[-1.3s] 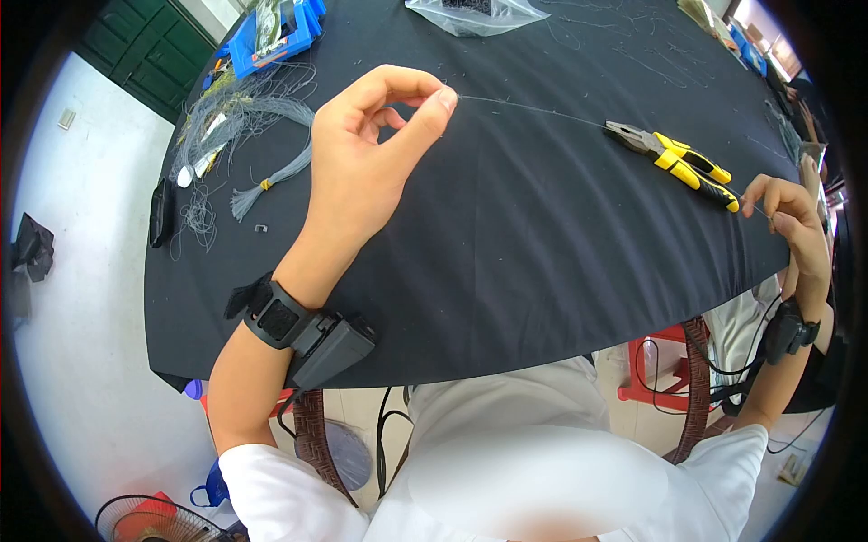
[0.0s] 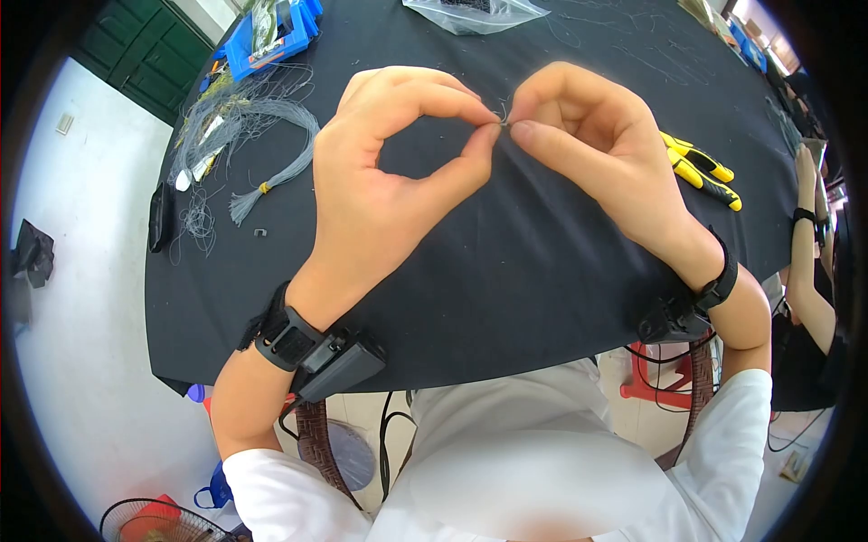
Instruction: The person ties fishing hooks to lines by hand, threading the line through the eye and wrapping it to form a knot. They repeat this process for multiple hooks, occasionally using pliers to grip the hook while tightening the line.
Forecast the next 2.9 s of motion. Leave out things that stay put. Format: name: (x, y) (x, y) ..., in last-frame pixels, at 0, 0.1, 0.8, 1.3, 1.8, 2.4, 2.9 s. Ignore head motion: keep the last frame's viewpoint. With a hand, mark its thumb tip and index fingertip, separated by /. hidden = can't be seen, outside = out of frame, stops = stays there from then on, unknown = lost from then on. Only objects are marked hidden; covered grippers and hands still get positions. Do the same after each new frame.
thin fishing line with small hook: (503, 121) (503, 122) (515, 130) (517, 142) (511, 133) stops
left hand: (465, 138)/(474, 115) (464, 138)/(475, 115) (473, 137)/(483, 112) (486, 152)/(491, 137) (484, 149)/(488, 133) (492, 149)/(488, 133) (480, 151)/(481, 138)

